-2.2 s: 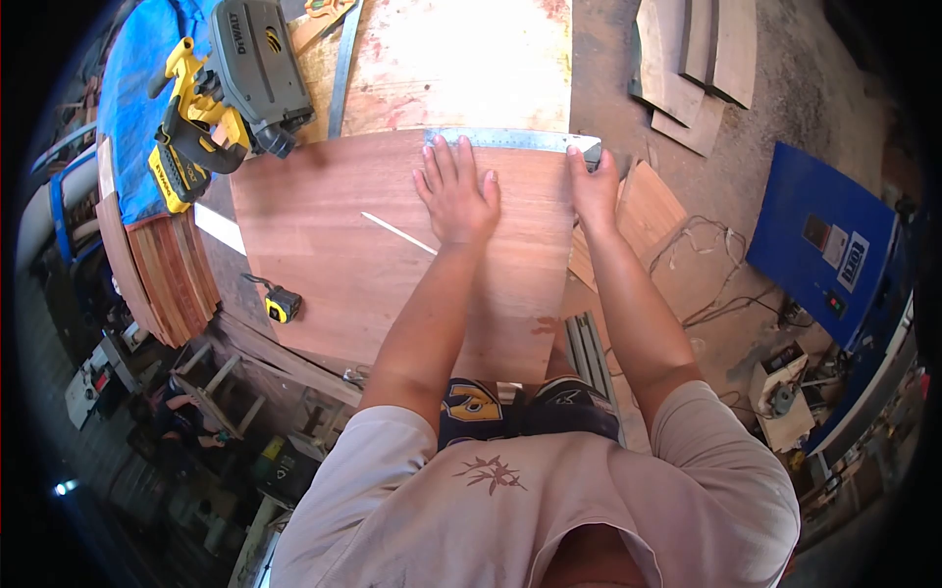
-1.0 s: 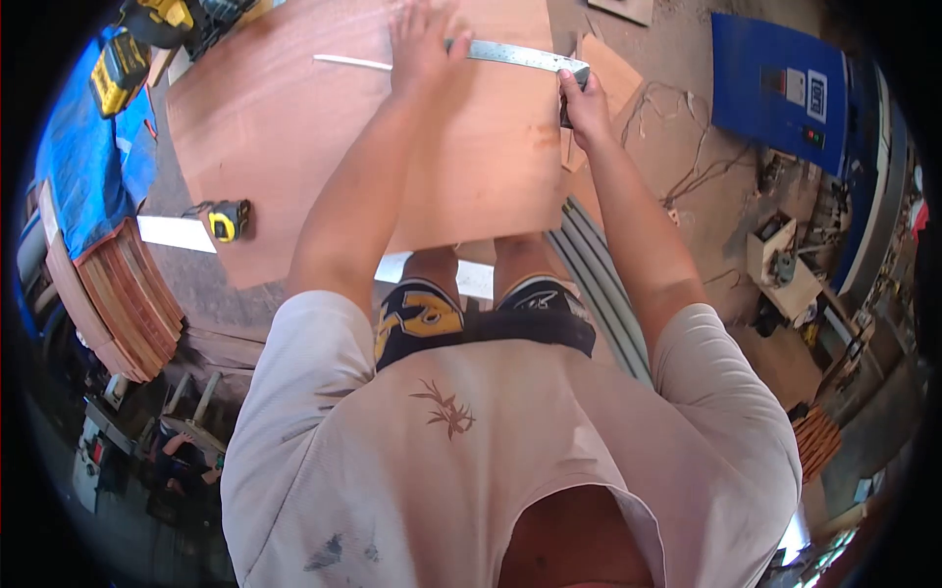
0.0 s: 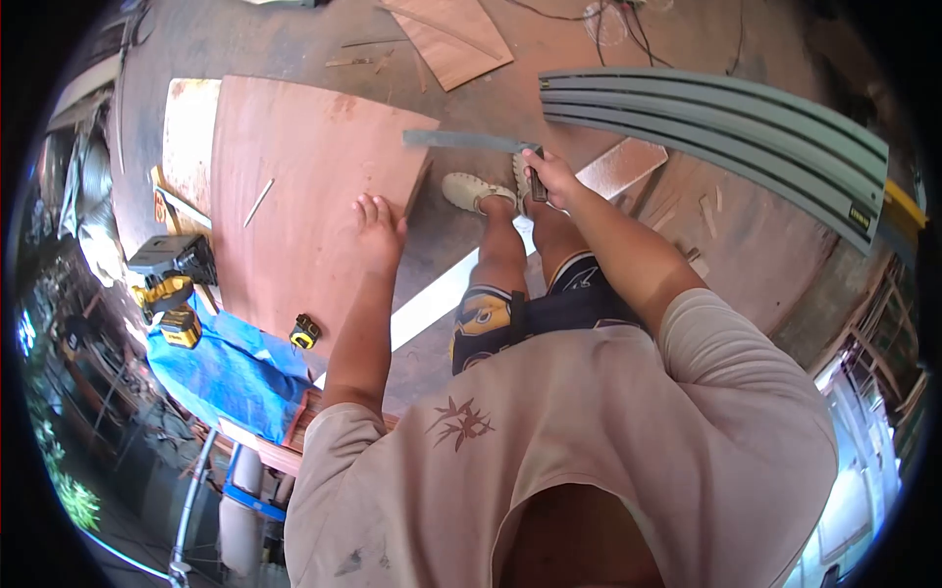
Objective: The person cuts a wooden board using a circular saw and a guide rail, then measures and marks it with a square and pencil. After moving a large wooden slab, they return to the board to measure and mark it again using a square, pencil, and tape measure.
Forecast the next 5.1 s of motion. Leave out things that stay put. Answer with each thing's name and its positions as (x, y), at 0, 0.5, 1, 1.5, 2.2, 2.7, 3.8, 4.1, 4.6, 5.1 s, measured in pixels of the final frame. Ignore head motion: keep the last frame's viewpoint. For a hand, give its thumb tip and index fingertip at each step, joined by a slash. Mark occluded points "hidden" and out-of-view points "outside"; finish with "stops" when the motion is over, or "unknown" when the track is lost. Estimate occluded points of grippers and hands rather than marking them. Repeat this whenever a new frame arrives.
metal try square with dark handle: (483, 141) (507, 156) (449, 170) (356, 147) (262, 99) (257, 84) stops
left hand: (401, 224)/(377, 196) (391, 222)/(371, 194) (405, 230)/(375, 194) (380, 205)/(357, 172) (218, 107)/(221, 117) (222, 83)/(214, 86) stops
right hand: (523, 150)/(525, 161) (542, 177)/(540, 185) (488, 196)/(488, 202) (390, 177)/(386, 173) (330, 118)/(330, 83) (336, 114)/(336, 84) (295, 94)/(294, 66) (271, 86)/(269, 78) (281, 86)/(278, 80) (304, 87)/(305, 82)

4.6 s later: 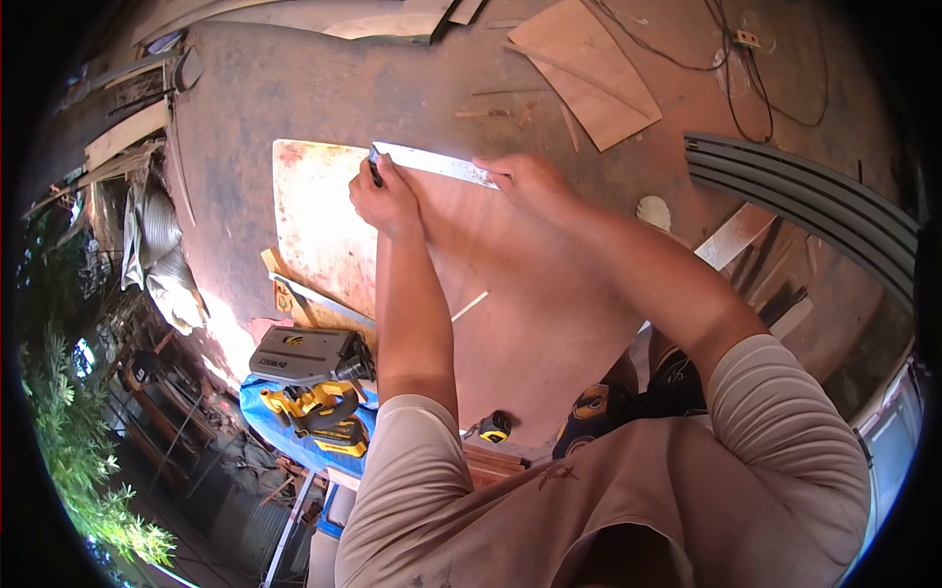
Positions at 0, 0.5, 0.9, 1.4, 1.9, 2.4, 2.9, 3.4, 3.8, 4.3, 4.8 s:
metal try square with dark handle: (434, 163) (447, 166) (448, 165) (429, 160) (418, 156) (435, 162) (447, 165) (436, 155) (434, 142) (440, 143) (451, 144)
left hand: (384, 159)/(371, 160) (385, 158)/(369, 162) (404, 152)/(370, 164) (393, 153)/(370, 160) (392, 154)/(370, 161) (392, 154)/(369, 161) (392, 154)/(372, 160) (376, 173)/(365, 164) (381, 171)/(371, 154) (383, 167)/(373, 151) (382, 163)/(368, 154)
right hand: (492, 176)/(480, 164) (543, 190)/(535, 179) (538, 190)/(531, 177) (439, 177)/(425, 147) (410, 173)/(389, 143) (446, 177)/(429, 152) (517, 199)/(501, 173) (492, 162)/(498, 162) (495, 143)/(500, 146) (503, 152)/(507, 151) (539, 163)/(521, 150)

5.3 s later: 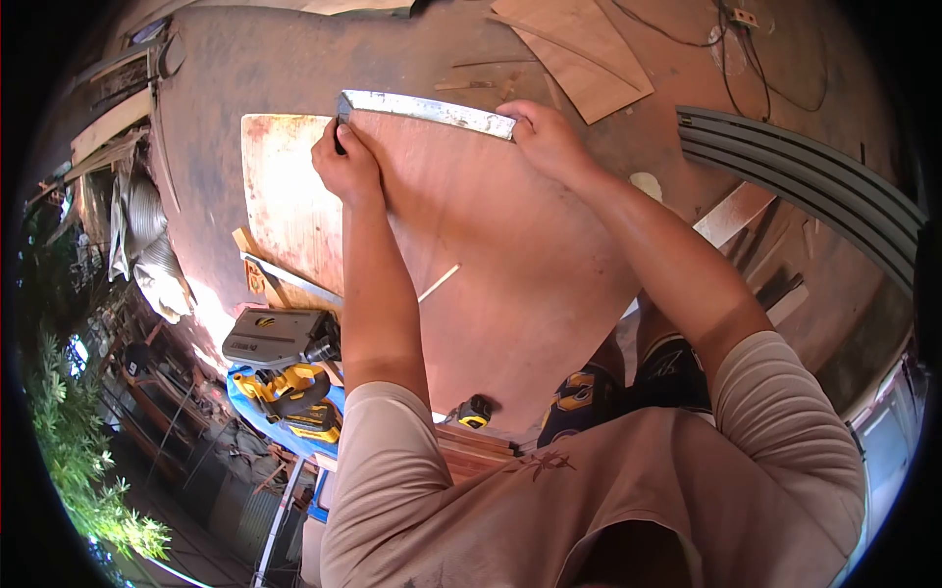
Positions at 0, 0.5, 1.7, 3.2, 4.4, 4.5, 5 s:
left hand: (343, 128)/(335, 121) (340, 129)/(333, 123) (342, 130)/(331, 124) (342, 132)/(327, 126) (354, 125)/(329, 124) (354, 126)/(329, 125) (369, 120)/(332, 125)
right hand: (519, 121)/(501, 109) (517, 124)/(497, 114) (497, 121)/(495, 112) (491, 120)/(487, 116) (486, 124)/(490, 119) (487, 125)/(491, 119) (480, 133)/(489, 119)

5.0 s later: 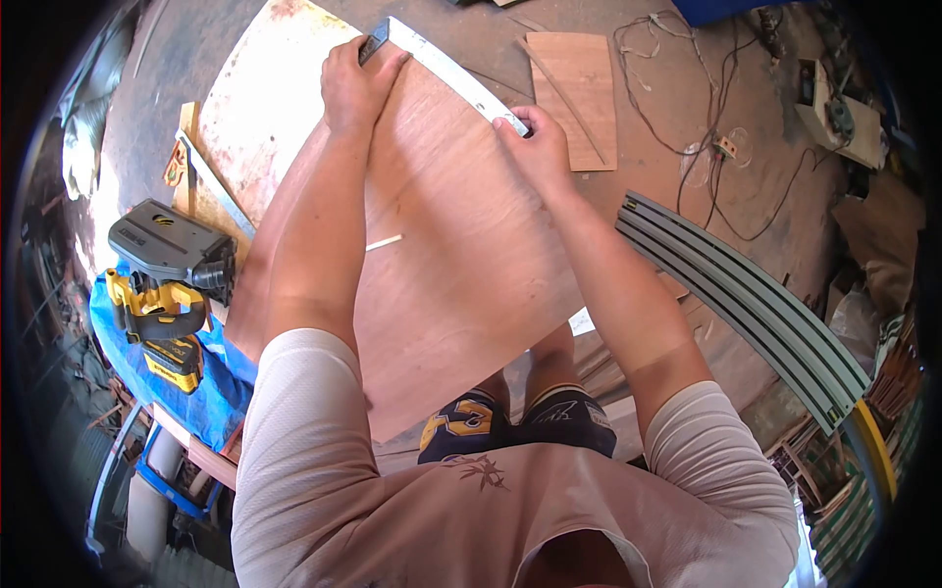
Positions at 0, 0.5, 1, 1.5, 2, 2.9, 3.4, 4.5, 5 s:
metal try square with dark handle: (449, 69) (448, 68) (448, 70) (444, 66) (414, 44) (405, 38) (404, 37) (413, 45) (426, 53)
pale wooden pencil: (383, 243) (383, 243) (429, 220) (484, 197) (447, 86) (423, 86) (424, 89) (436, 98) (478, 134)
left hand: (405, 55)/(366, 40) (395, 57)/(394, 39) (390, 58)/(394, 40) (397, 57)/(394, 41) (390, 60)/(391, 37) (384, 59)/(392, 38) (375, 60)/(378, 32) (375, 61)/(389, 32) (381, 59)/(396, 36)
right hand: (497, 121)/(507, 116) (494, 123)/(507, 119) (361, 276)/(360, 256) (506, 228)/(490, 219) (417, 73)/(416, 66) (408, 73)/(407, 65) (407, 75)/(406, 65) (415, 82)/(419, 73) (461, 119)/(461, 107)

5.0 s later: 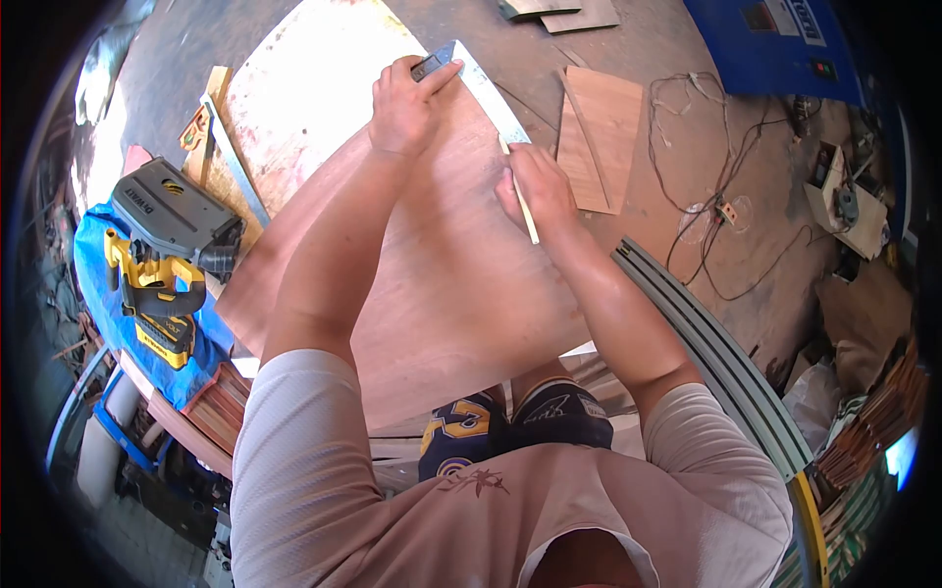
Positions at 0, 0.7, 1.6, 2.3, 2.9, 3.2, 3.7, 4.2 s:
metal try square with dark handle: (486, 91) (497, 105) (503, 115) (502, 113) (500, 112) (505, 110) (507, 113) (512, 123)
pale wooden pencil: (520, 194) (505, 178) (522, 215) (539, 240) (540, 241) (535, 235) (524, 233) (547, 264)
left hand: (439, 84)/(461, 65) (478, 101)/(461, 63) (495, 121)/(451, 52) unknown
right hand: (507, 173)/(510, 164) (498, 166)/(505, 157) (519, 202)/(532, 200) (538, 234)/(551, 232) (536, 227)/(543, 217) (541, 225)/(542, 204) (539, 223)/(535, 196) (545, 249)/(548, 222)

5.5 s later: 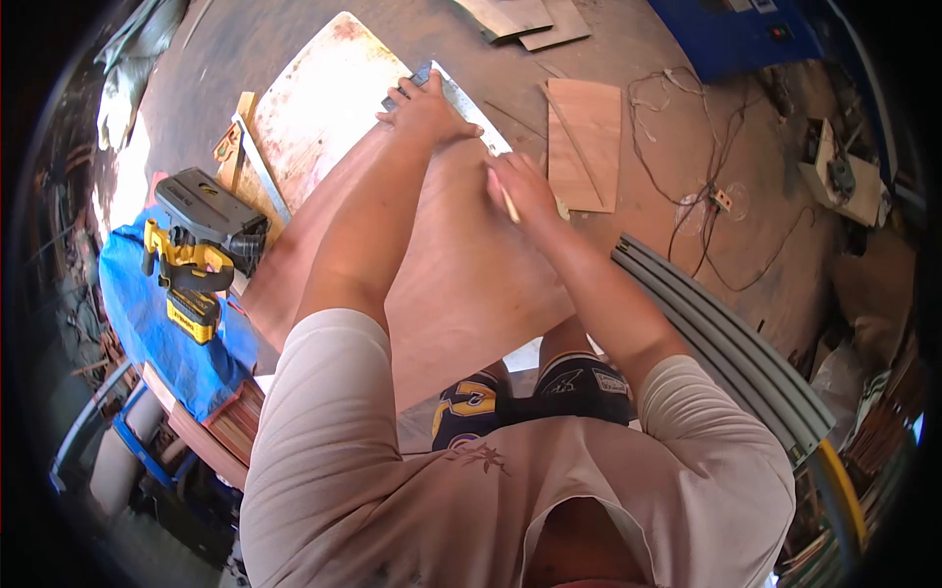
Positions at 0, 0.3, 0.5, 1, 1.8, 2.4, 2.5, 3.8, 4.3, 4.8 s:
metal try square with dark handle: (468, 110) (473, 113) (473, 113) (422, 274) (416, 324) (416, 324) (416, 324) hidden hidden hidden
pale wooden pencil: (503, 191) (541, 186) (527, 153) (491, 262) (399, 283) (399, 283) (399, 283) hidden hidden hidden
left hand: (474, 133)/(428, 73) (473, 128)/(430, 70) (470, 125)/(428, 70) (369, 264)/(356, 266) (458, 366)/(428, 361) (505, 197)/(480, 201) (493, 214)/(469, 223) outside unknown
right hand: (497, 180)/(491, 164) (525, 169)/(522, 155) (502, 144)/(506, 146) (472, 261)/(470, 249) (647, 102)/(641, 92) (735, 34)/(725, 30) (722, 6)/(711, 2) unknown

